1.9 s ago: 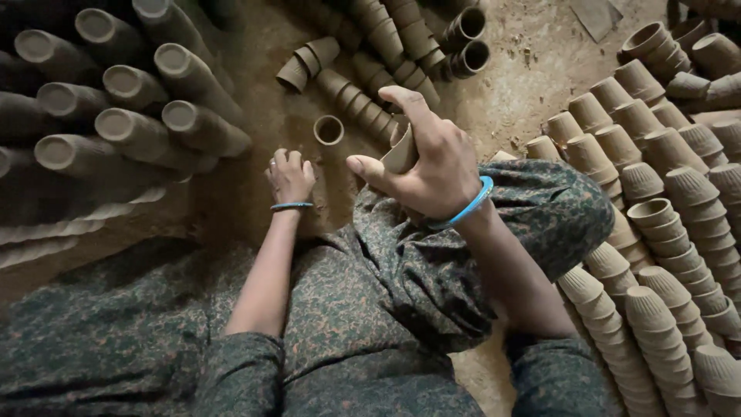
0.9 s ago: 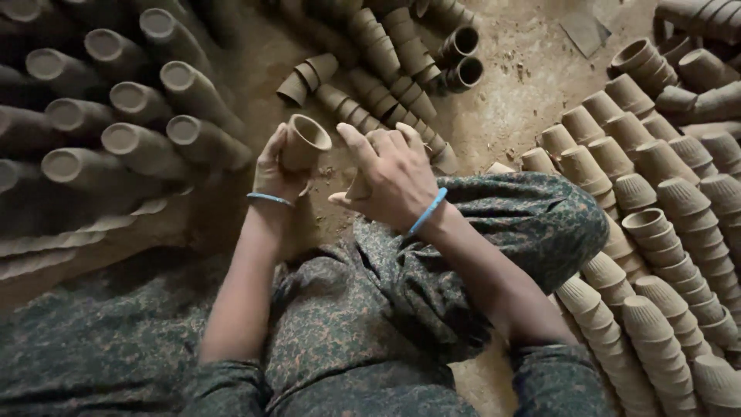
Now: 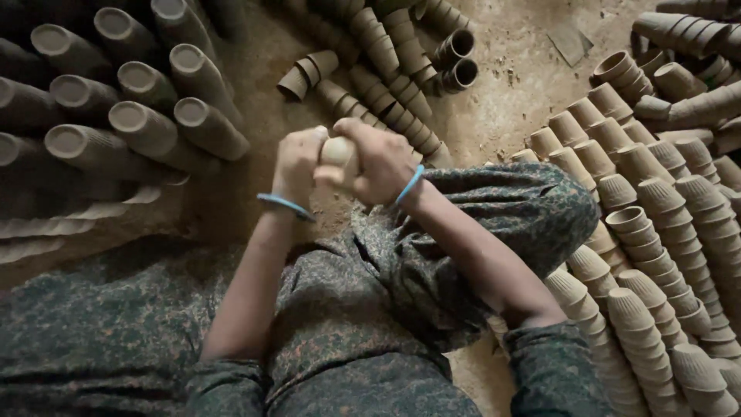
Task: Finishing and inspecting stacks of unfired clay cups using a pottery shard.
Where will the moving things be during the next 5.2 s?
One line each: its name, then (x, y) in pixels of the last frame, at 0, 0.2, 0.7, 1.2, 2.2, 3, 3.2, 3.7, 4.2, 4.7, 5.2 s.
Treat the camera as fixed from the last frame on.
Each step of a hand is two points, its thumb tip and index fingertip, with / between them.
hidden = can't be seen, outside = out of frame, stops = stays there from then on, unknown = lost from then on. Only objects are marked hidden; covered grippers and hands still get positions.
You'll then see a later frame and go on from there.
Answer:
curved pottery shard: (360, 171) (361, 171) (348, 186) (377, 187) (363, 151) (365, 155) (379, 180) (370, 145) (348, 141) (352, 177) (382, 131)
ribbed clay cup: (337, 155) (343, 155) (326, 180) (343, 173) (344, 155) (340, 158) (348, 168) (311, 148) (347, 157) (351, 145) (309, 134)
left hand: (317, 128)/(328, 143) (320, 132)/(328, 152) (320, 134)/(325, 150) (325, 134)/(323, 149) (325, 132)/(325, 149) (326, 133)/(328, 152) (321, 135)/(328, 154) (299, 118)/(314, 127) (344, 147)/(350, 156) (314, 115)/(323, 122) (287, 129)/(303, 105)
right hand: (320, 171)/(335, 135) (322, 177)/(336, 137) (319, 192)/(334, 144) (343, 137)/(333, 155) (330, 155)/(337, 148) (328, 157)/(338, 140) (343, 126)/(332, 159) (326, 163)/(355, 78) (319, 144)/(325, 105) (376, 112)/(330, 120) (370, 106)/(381, 78)

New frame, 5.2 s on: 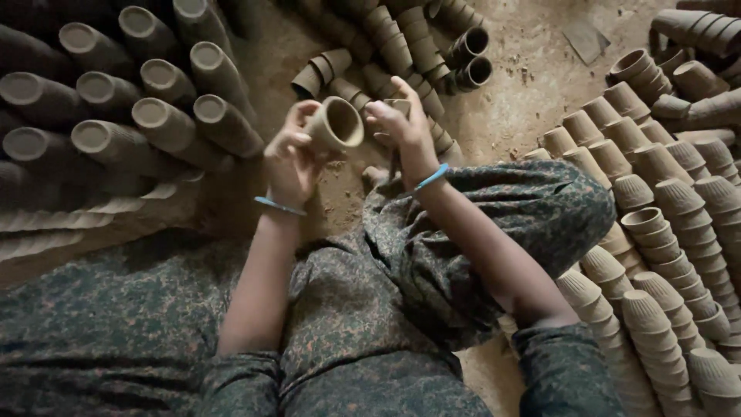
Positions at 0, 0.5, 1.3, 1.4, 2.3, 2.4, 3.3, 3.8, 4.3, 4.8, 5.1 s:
curved pottery shard: (394, 130) (349, 184) (324, 189) (328, 185) (364, 168) (373, 151) (466, 97) (419, 132) (425, 126) (417, 134) (407, 138)
ribbed clay cup: (335, 125) (342, 174) hidden hidden (344, 153) (358, 147) (334, 109) (273, 44) (267, 42) (261, 40) (261, 40)
left hand: (300, 127)/(315, 104) (354, 138)/(372, 141) (343, 139)/(363, 136) (336, 138)/(359, 126) (332, 138)/(343, 145) (331, 135)/(349, 157) (303, 97)/(324, 105) (273, 50)/(266, 33) (253, 39)/(246, 31) (301, 93)/(284, 79) (293, 102)/(292, 85)
right hand: (382, 105)/(393, 77) (325, 180)/(333, 115) (298, 205)/(304, 140) (304, 189)/(309, 128) (334, 167)/(348, 115) (345, 148)/(361, 118) (425, 107)/(443, 67) (392, 145)/(406, 76) (402, 143)/(405, 73) (395, 151)/(401, 78) (390, 157)/(399, 91)

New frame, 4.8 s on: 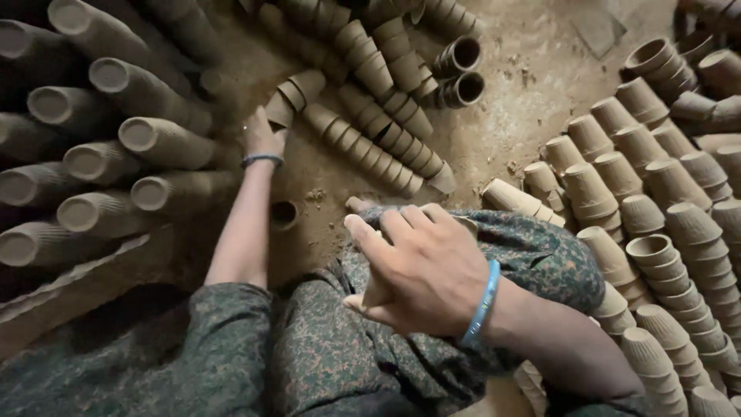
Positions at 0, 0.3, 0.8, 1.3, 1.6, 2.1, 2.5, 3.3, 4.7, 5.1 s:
curved pottery shard: (376, 287) (369, 274) (365, 283) (372, 267) (365, 269) (344, 302) (352, 278) (348, 214) (359, 283) (336, 280)
ribbed clay cup: (279, 110) (283, 113) (271, 114) (281, 167) (301, 247) (325, 260) (299, 282) (289, 297) (306, 317) (316, 272)
left hand: (277, 122)/(256, 108) (266, 140)/(263, 121) (269, 135)/(268, 130) (268, 162)/(261, 159) (261, 214)/(295, 195) (326, 220)/(336, 215) (270, 229)/(292, 230) (291, 256)/(282, 236) (282, 261)/(289, 254) (293, 226)/(311, 238)
right hand: (351, 306)/(354, 214) (350, 300)/(356, 215) (347, 309)/(352, 228) (346, 292)/(354, 210) (329, 292)/(326, 204) (311, 309)/(301, 256) (304, 233)/(305, 224) (315, 199)/(334, 156) (305, 235)/(303, 238) (288, 304)/(307, 247)

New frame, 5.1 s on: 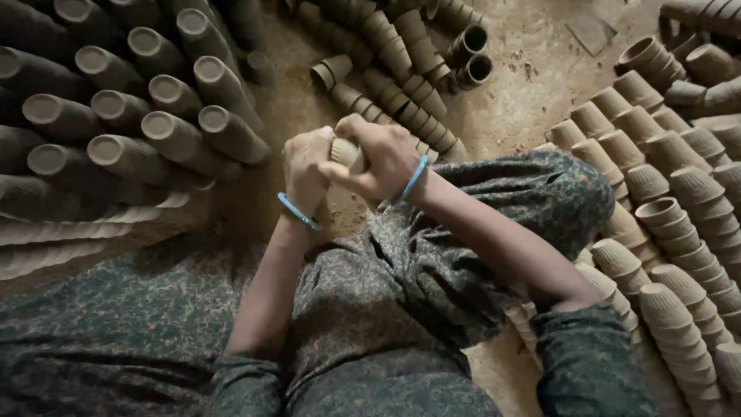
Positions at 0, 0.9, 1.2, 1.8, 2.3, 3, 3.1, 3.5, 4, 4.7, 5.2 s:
curved pottery shard: (360, 162) (351, 168) (350, 154) (348, 168) (377, 180) (381, 132) (383, 129) (383, 116) (384, 98) (420, 47) (426, 31)
ribbed clay cup: (345, 156) (330, 155) (341, 164) (334, 153) (341, 169) (335, 129) (337, 130) (313, 119) (358, 117) (262, 56) hidden
left hand: (326, 134)/(337, 152) (305, 130)/(328, 128) (330, 137)/(342, 159) (316, 134)/(330, 149) (313, 138)/(332, 139) (305, 115)/(330, 101) (304, 117)/(328, 95) (299, 117)/(299, 99) (362, 125)/(342, 100) (263, 64)/(255, 48) (241, 45)/(235, 55)
right hand: (322, 176)/(338, 137) (309, 179)/(323, 92) (321, 137)/(326, 101) (315, 170)/(329, 116) (338, 114)/(323, 158) (380, 81)/(361, 77) (387, 77)/(368, 74) (352, 132)/(350, 98) (407, 76)/(410, 38) (451, 12)/outside outside/(430, 3)

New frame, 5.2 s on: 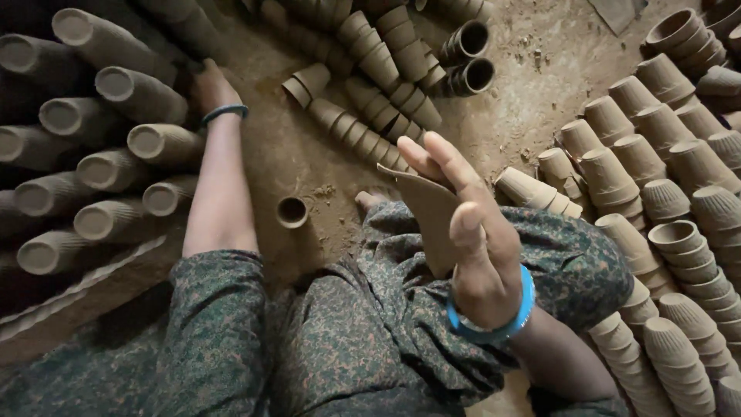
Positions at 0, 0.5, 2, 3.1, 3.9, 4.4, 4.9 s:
curved pottery shard: (431, 218) (446, 208) (288, 328) (353, 264) (328, 337) (356, 314) (360, 323)
ribbed clay cup: (298, 89) (298, 89) hidden (317, 346) (303, 334) (301, 382) (316, 377)
left hand: (208, 57)/(204, 65) (206, 55)/(204, 46) (278, 231)/(316, 204) (290, 283)/(309, 269) (281, 264)/(297, 256) (263, 310)/(285, 290) (279, 302)/(290, 289)
right hand: (474, 213)/(437, 140) (491, 209)/(448, 142) (287, 373)/(250, 301) (322, 289)/(318, 254) (305, 344)/(297, 285) (316, 331)/(296, 266) (321, 338)/(300, 284)

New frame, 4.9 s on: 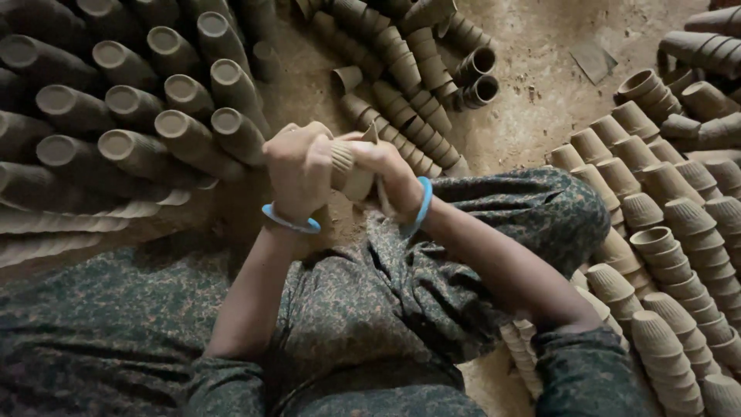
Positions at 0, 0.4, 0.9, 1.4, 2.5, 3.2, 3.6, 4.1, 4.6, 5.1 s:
curved pottery shard: (377, 168) (358, 172) (363, 156) (378, 171) (375, 144) (457, 96) (473, 71) (502, 42) (505, 44) (495, 57)
ribbed clay cup: (350, 168) (341, 164) (344, 157) (344, 169) (353, 155) (352, 98) (320, 75) (288, 52) (264, 35) (264, 35)
ribbed clay cup: (346, 79) (346, 79) (346, 79) (346, 79) (346, 79) (346, 79) (346, 79) (346, 79) (346, 79) (325, 72)
left hand: (323, 133)/(326, 146) (322, 129)/(331, 148) (322, 131)/(328, 144) (326, 139)/(339, 149) (319, 130)/(329, 148) (329, 77)/(338, 94) (269, 41)/(267, 28) (245, 31)/(247, 40) (307, 68)/(307, 58) (317, 74)/(310, 66)
right hand: (352, 158)/(333, 144) (328, 187)/(337, 121) (335, 168)/(341, 118) (351, 116)/(335, 131) (344, 159)/(344, 134) (439, 67)/(422, 58) (447, 100)/(448, 46) (490, 61)/(462, 32) (496, 48)/(456, 41) (477, 80)/(457, 39)

